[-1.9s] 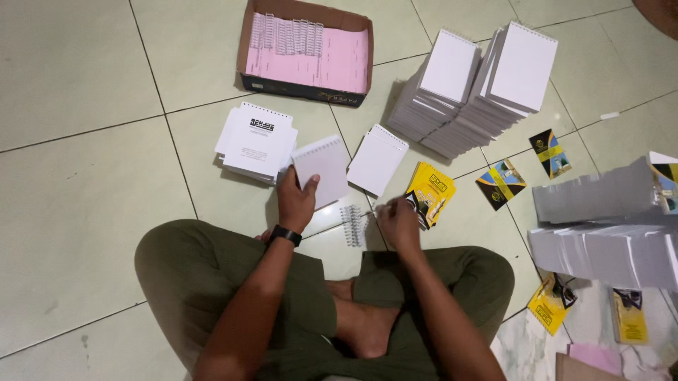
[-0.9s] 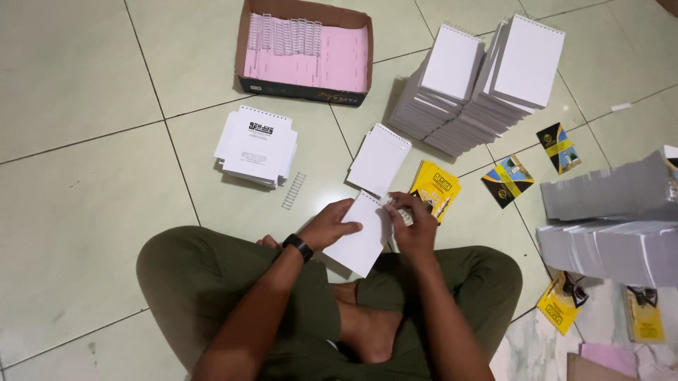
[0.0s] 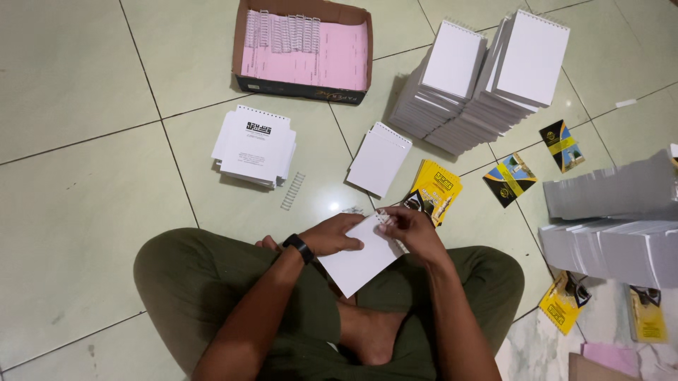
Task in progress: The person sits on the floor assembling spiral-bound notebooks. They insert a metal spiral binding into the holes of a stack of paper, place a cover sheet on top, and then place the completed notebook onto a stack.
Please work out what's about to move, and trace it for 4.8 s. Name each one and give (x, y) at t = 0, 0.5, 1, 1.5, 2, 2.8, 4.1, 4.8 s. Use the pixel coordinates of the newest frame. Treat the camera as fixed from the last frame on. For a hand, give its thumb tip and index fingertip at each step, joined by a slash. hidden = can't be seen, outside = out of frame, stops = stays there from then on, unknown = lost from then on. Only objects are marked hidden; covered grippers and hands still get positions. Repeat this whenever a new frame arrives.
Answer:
white punched notepad: (359, 254) (360, 255) (357, 253) (357, 253) (355, 251) (355, 242) (352, 233) (360, 243)
metal spiral binding: (391, 230) (395, 234) (384, 219) (385, 220) (383, 217) (380, 209) (375, 200) (385, 209)
left hand: (365, 249)/(372, 222) (373, 247)/(375, 214) (368, 242)/(370, 207) (366, 242)/(369, 209) (367, 242)/(371, 209) (363, 236)/(371, 204) (353, 223)/(362, 193) (362, 236)/(372, 207)
right hand: (375, 230)/(377, 214) (376, 216)/(376, 215) (377, 213)/(380, 214) (378, 215)/(376, 217) (378, 215)/(380, 216) (383, 212)/(388, 217) (389, 209)/(391, 212) (389, 219)/(394, 221)

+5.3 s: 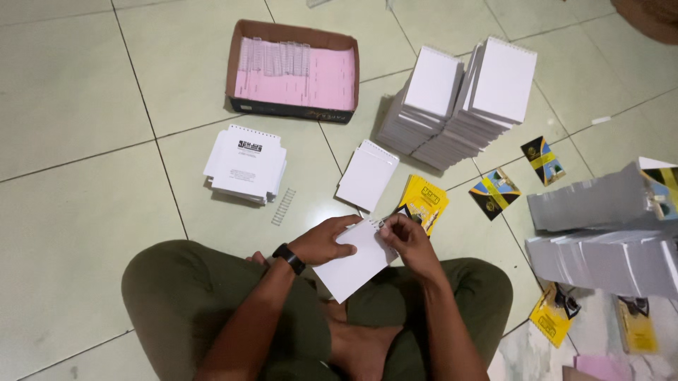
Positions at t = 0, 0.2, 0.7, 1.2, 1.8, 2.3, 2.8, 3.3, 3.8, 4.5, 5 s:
white punched notepad: (354, 260) (355, 263) (354, 253) (353, 247) (349, 251) (353, 253) (351, 243) (353, 252) (359, 244) (417, 71) (433, 75)
metal spiral binding: (379, 228) (380, 231) (381, 224) (378, 219) (377, 221) (383, 224) (380, 214) (380, 218) (384, 216) (426, 34) (441, 47)
left hand: (359, 251)/(363, 219) (365, 252)/(370, 220) (365, 240)/(370, 212) (357, 234)/(362, 207) (353, 241)/(367, 212) (360, 247)/(371, 218) (353, 232)/(365, 207) (360, 242)/(369, 215) (365, 234)/(373, 207) (414, 72)/(412, 57) (429, 78)/(409, 60)
right hand: (380, 231)/(385, 232) (377, 236)/(386, 236) (382, 231)/(379, 220) (382, 228)/(377, 221) (381, 230)/(377, 228) (377, 233)/(384, 229) (379, 227)/(387, 219) (375, 217)/(377, 213) (383, 224)/(385, 222) (408, 199)/(399, 199) (391, 204)/(385, 203)

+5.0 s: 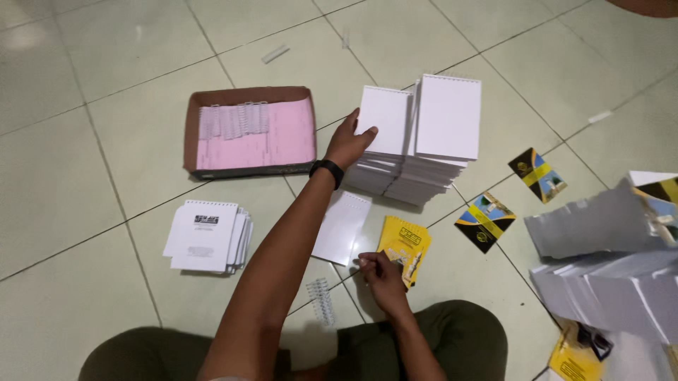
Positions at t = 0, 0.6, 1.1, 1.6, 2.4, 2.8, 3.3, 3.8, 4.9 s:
paper stack with black logo: (203, 235) (203, 235) (208, 231) (215, 243) (286, 266) (287, 266) (288, 263) (298, 279) (288, 269)
yellow cover sheet: (404, 250) (404, 250) (404, 250) (404, 250) (404, 250) (404, 250) (404, 250) (404, 250) (312, 250)
left hand: (375, 128)/(357, 109) (179, 232)/(163, 218) (202, 232)/(183, 218) (205, 255)/(191, 224) (274, 278)/(265, 258) (275, 276)/(264, 261) (273, 276)/(267, 264) (292, 283)/(287, 265) (284, 273)/(281, 249)
right hand: (364, 261)/(359, 259) (300, 265)/(301, 254) (215, 240)/(240, 232) (223, 254)/(246, 229) (303, 277)/(305, 255) (299, 279)/(311, 251) (302, 274)/(308, 260) (308, 294)/(318, 274) (329, 287)/(310, 275)

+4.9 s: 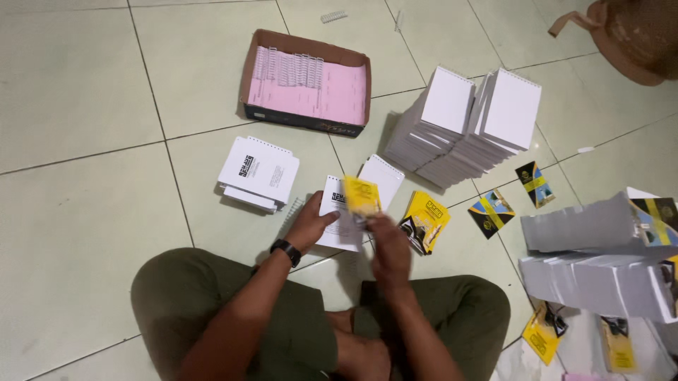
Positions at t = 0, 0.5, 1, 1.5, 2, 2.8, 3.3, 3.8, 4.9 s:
paper stack with black logo: (341, 214) (334, 211) (332, 210) (331, 209) (337, 208) (335, 208) (323, 206) (295, 173) (269, 166)
yellow cover sheet: (362, 201) (332, 205) (336, 205) (329, 204) (334, 205) hidden hidden hidden hidden
blank white cover sheet: (380, 181) (380, 181) (381, 181) (378, 185) (339, 204) (335, 206) (323, 204) (294, 171) (269, 164)
tangled bunch of metal spirals: (352, 254) (352, 254) (352, 254) (352, 254) (352, 254) (352, 254) (352, 254) (356, 243) (324, 233)
left hand: (338, 216)/(336, 195) (331, 198)/(326, 187) (334, 198)/(330, 190) (330, 199)/(325, 193) (333, 203)/(324, 184) (326, 207)/(321, 195) (325, 198)/(301, 184) (292, 176)/(271, 158) (265, 169)/(241, 155)
right hand: (380, 235)/(368, 220) (356, 228)/(354, 211) (376, 211)/(371, 197) (383, 199)/(379, 194) (342, 216)/(363, 190) (343, 221)/(349, 219) (359, 222)/(370, 213) (366, 244)/(366, 230) (318, 249)/(330, 223)

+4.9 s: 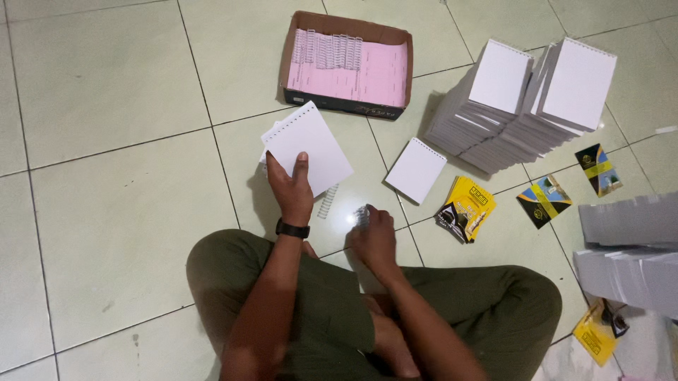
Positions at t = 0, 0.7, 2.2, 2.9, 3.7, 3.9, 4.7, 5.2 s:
paper stack with black logo: (308, 149) (305, 147) (306, 148) (314, 152) (325, 157) (325, 154) (317, 155) (330, 160)
blank white cover sheet: (308, 147) (305, 145) (306, 146) (314, 150) (325, 155) (325, 152) (317, 153) (329, 158)
tangled bunch of metal spirals: (361, 217) (373, 219) (420, 209) (389, 218) (411, 217) (382, 206) (408, 189) (391, 221)
left hand: (305, 152)/(282, 138) (302, 152)/(282, 137) (303, 151)/(282, 136) (311, 155)/(289, 138) (324, 158)/(301, 140) (322, 161)/(301, 145) (317, 154)/(291, 138) (329, 160)/(302, 143)
right hand: (354, 232)/(367, 207) (368, 230)/(375, 217) (403, 209)/(427, 183) (390, 235)/(416, 225) (406, 227)/(418, 212) (374, 249)/(413, 218) (404, 199)/(417, 183) (380, 235)/(409, 220)

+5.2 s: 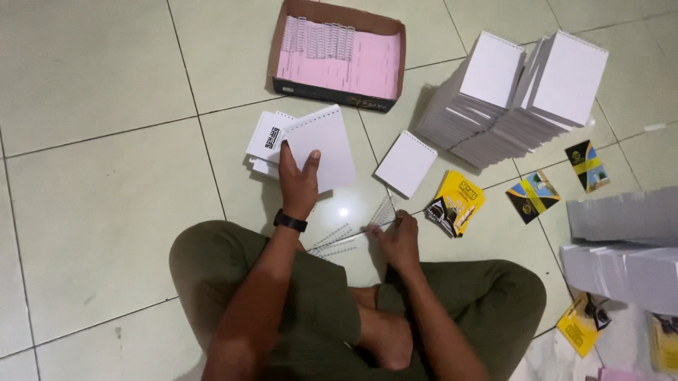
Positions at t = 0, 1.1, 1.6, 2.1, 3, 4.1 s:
paper stack with black logo: (318, 150) (314, 147) (315, 152) (320, 152) (378, 200) (376, 194)
blank white cover sheet: (318, 148) (314, 145) (315, 150) (320, 150) (380, 199) (378, 193)
tangled bunch of metal spirals: (380, 214) (375, 210) (371, 205) (380, 207) (387, 216) (417, 212)
left hand: (317, 151)/(290, 133) (308, 154)/(286, 140) (313, 155)/(289, 141) (318, 153)/(292, 135) (370, 198)/(386, 194) (369, 192)/(390, 179)
right hand: (369, 227)/(398, 212) (364, 242)/(406, 209) (374, 207)/(378, 201) (386, 207)/(387, 201) (404, 210)/(395, 201) (411, 213)/(409, 197)

